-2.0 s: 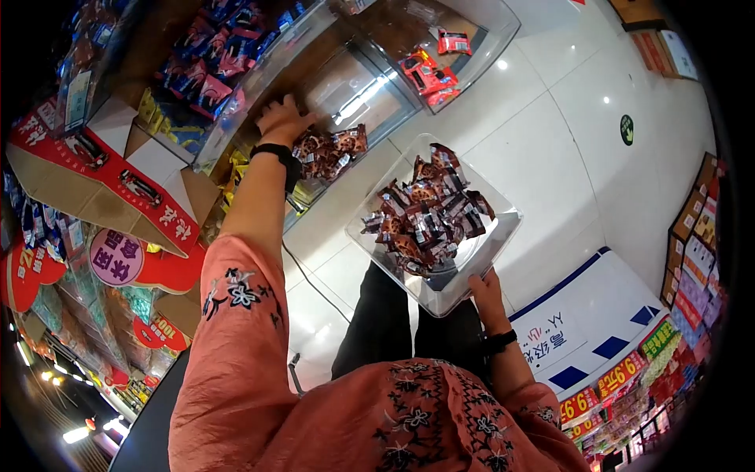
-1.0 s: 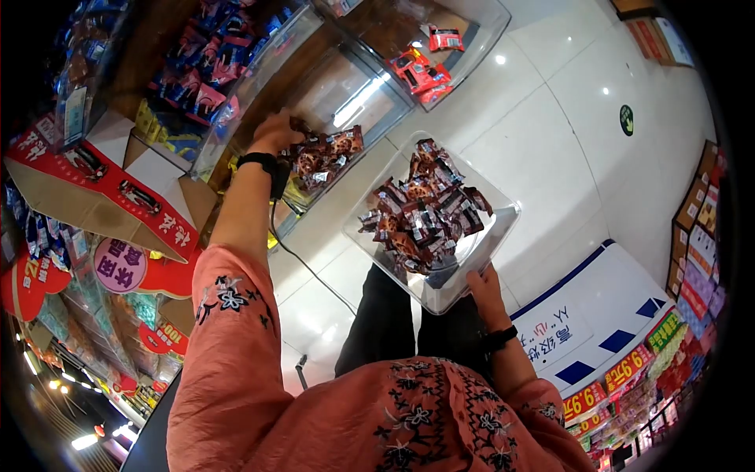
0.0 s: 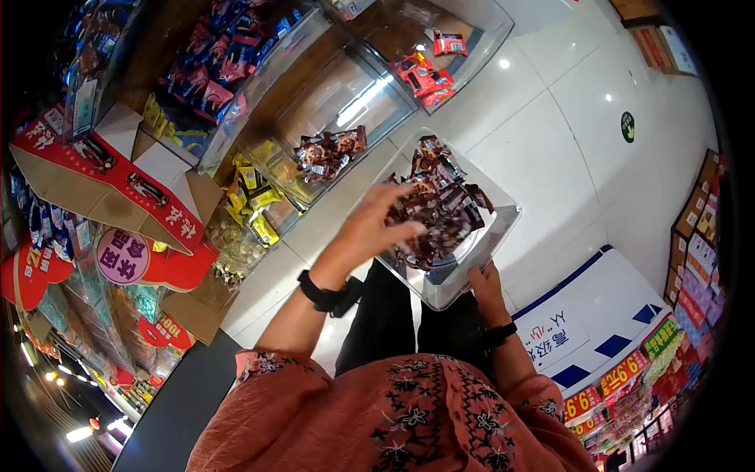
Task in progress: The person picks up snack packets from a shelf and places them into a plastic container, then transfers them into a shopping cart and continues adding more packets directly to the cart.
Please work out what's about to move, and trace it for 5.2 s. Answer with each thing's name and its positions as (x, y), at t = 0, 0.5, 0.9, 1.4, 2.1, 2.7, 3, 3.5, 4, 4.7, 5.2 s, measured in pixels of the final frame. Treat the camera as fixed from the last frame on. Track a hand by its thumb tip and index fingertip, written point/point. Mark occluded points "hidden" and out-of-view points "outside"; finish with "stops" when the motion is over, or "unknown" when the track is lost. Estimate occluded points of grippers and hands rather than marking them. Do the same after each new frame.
clear plastic container: (434, 219) (432, 220) (431, 220) (432, 221) (434, 221) (437, 222) (436, 222) (437, 221) (440, 221) (452, 219) (454, 220)
left hand: (412, 223)/(406, 188) (337, 171)/(336, 129) (343, 164)/(332, 132) (337, 153)/(332, 135) (348, 162)/(339, 162) (344, 156)/(323, 116) (349, 156)/(333, 126) (344, 158)/(323, 131) (349, 162)/(327, 138) (336, 133)/(320, 118) (346, 151)/(332, 132)
right hand: (471, 268)/(471, 252) (472, 272)/(469, 254) (470, 272)/(469, 254) (471, 272)/(469, 255) (471, 272)/(471, 254) (477, 272)/(473, 255) (475, 271)/(473, 255) (476, 271)/(474, 254) (478, 271)/(476, 254) (490, 270)/(485, 254) (494, 269)/(489, 254)

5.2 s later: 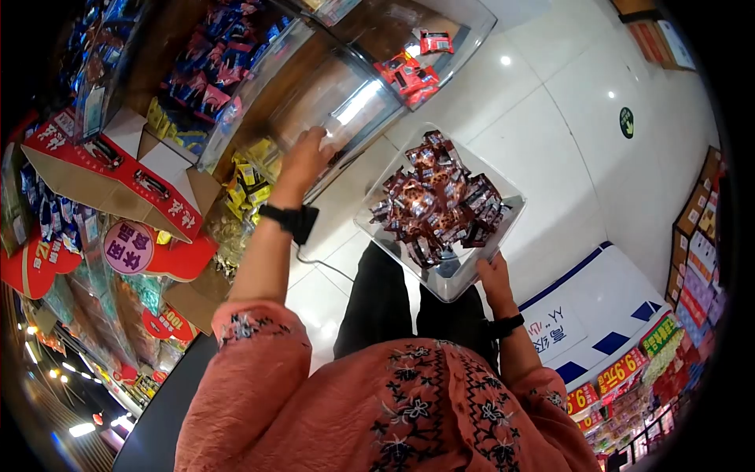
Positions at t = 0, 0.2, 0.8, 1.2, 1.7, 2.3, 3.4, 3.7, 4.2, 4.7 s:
clear plastic container: (440, 212) (442, 213) (447, 217) (456, 219) (452, 237) (396, 329) outside (342, 468) (349, 445) (357, 434)
brown cookie packet: (322, 160) (323, 157) (318, 140) hidden hidden hidden hidden hidden hidden hidden
left hand: (335, 148)/(322, 131) (328, 167)/(321, 159) (308, 143)/(307, 141) (368, 226)/(349, 207) (379, 281)/(377, 258) (363, 410)/(354, 401) outside outside (366, 467)/(368, 465) (375, 450)/(375, 449)
right hand: (480, 260)/(475, 245) (481, 262)/(476, 249) (491, 268)/(485, 258) (507, 277)/(501, 262) (517, 287)/(508, 273) (464, 350)/(457, 340) outside (324, 471)/(324, 467) (330, 449)/(331, 449) (336, 452)/(334, 445)

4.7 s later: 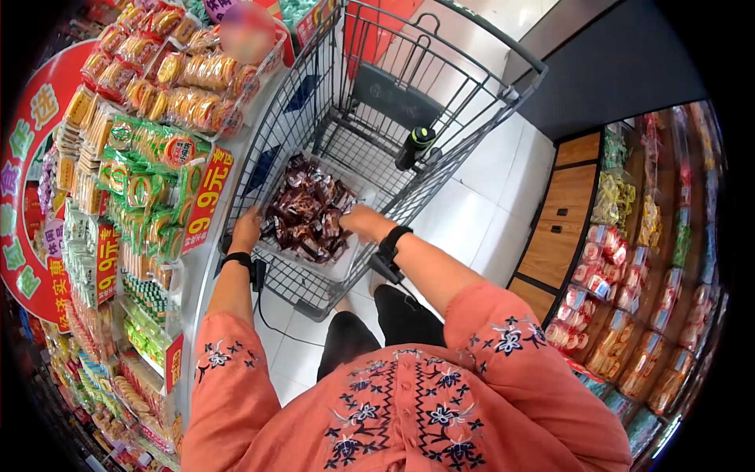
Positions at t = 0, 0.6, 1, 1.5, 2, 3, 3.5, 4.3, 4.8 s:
black water bottle with green flip lid: (414, 147) (414, 144) (413, 143) (408, 127) (338, 227) (178, 448) outside outside outside
left hand: (259, 216)/(258, 204) (332, 283)/(322, 265) (339, 306)/(335, 293) (340, 307)/(334, 295) (343, 280)/(304, 217) (213, 434)/(164, 407) (184, 468)/(156, 463) outside (285, 338)/(278, 312)
right hand: (338, 221)/(350, 227) (398, 137)/(422, 149) (400, 137)/(423, 141) (398, 125)/(411, 121) (319, 279)/(328, 225) outside/(147, 435) outside outside outside

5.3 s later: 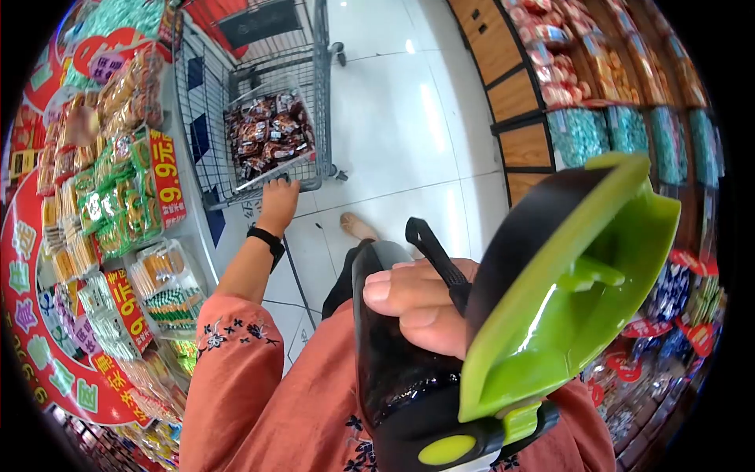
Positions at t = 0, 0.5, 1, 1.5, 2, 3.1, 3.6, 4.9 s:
clear plastic container: (270, 138) (336, 142) (421, 176) (475, 236) (511, 275) (519, 289) stops
gray wire shopping cart: (260, 94) (316, 97) (392, 143) (460, 205) (506, 247) (512, 263) stops
black water bottle with green flip lid: (422, 372) (545, 388) (564, 391) (567, 414) (576, 421) (571, 387) (567, 350) (508, 238)
left hand: (292, 192)/(293, 188) (405, 186)/(410, 177) (495, 221)/(497, 212) (525, 284)/(528, 275) (541, 317)/(545, 309) (597, 337)/(590, 338) (601, 353)/(595, 349) (525, 245)/(522, 227)
right hand: (441, 343)/(414, 335) (577, 364)/(580, 354) (591, 380)/(595, 367) (590, 411)/(596, 398) (592, 425)/(598, 410) (582, 399)/(595, 375) (571, 367)/(584, 344) (553, 316)/(555, 301)

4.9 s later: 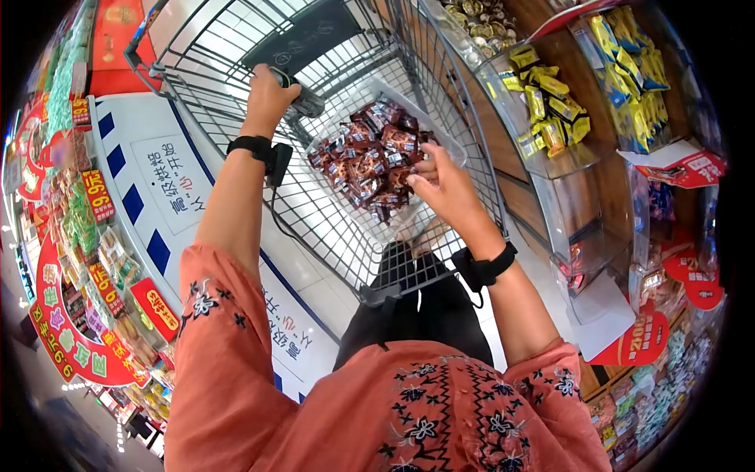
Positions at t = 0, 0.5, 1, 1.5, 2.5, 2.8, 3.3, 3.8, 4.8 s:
black water bottle with green flip lid: (293, 92) (285, 108) stops
brown cookie packet: hidden hidden hidden (342, 148) (522, 262) (582, 279) (618, 293) (616, 290) (590, 169)
left hand: (298, 86)/(267, 68) (289, 104)/(262, 94) (275, 99)/(252, 89) (355, 134)/(340, 148) (508, 248)/(505, 230) (582, 297)/(577, 264) (617, 305)/(616, 277) (619, 295)/(614, 272) (568, 223)/(558, 208)
right hand: (412, 180)/(424, 149) (423, 200)/(432, 176) (423, 200)/(430, 177) (434, 208)/(441, 186) (554, 257)/(536, 248) (600, 274)/(589, 267) (629, 298)/(622, 284) (628, 293)/(619, 286) (592, 168)/(592, 170)

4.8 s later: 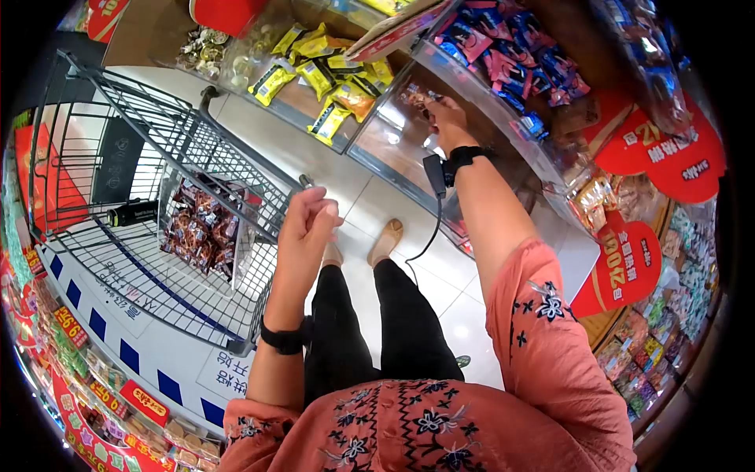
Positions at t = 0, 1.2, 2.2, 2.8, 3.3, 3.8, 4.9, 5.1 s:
brown cookie packet: hidden (191, 212) (181, 251) (235, 230) (256, 221) (298, 204) (417, 122) (416, 112)
left hand: (331, 208)/(324, 193) (203, 212)/(189, 202) (165, 243)/(187, 244) (194, 229)/(208, 225) (217, 213)/(230, 215) (255, 193)/(266, 196) (310, 155)/(314, 155) (301, 165)/(306, 164)
right hand: (424, 99)/(428, 101) (293, 187)/(287, 183) (205, 279)/(181, 241) (252, 225)/(241, 218) (277, 214)/(263, 210) (324, 199)/(305, 194) (430, 129)/(426, 128) (427, 119)/(428, 117)

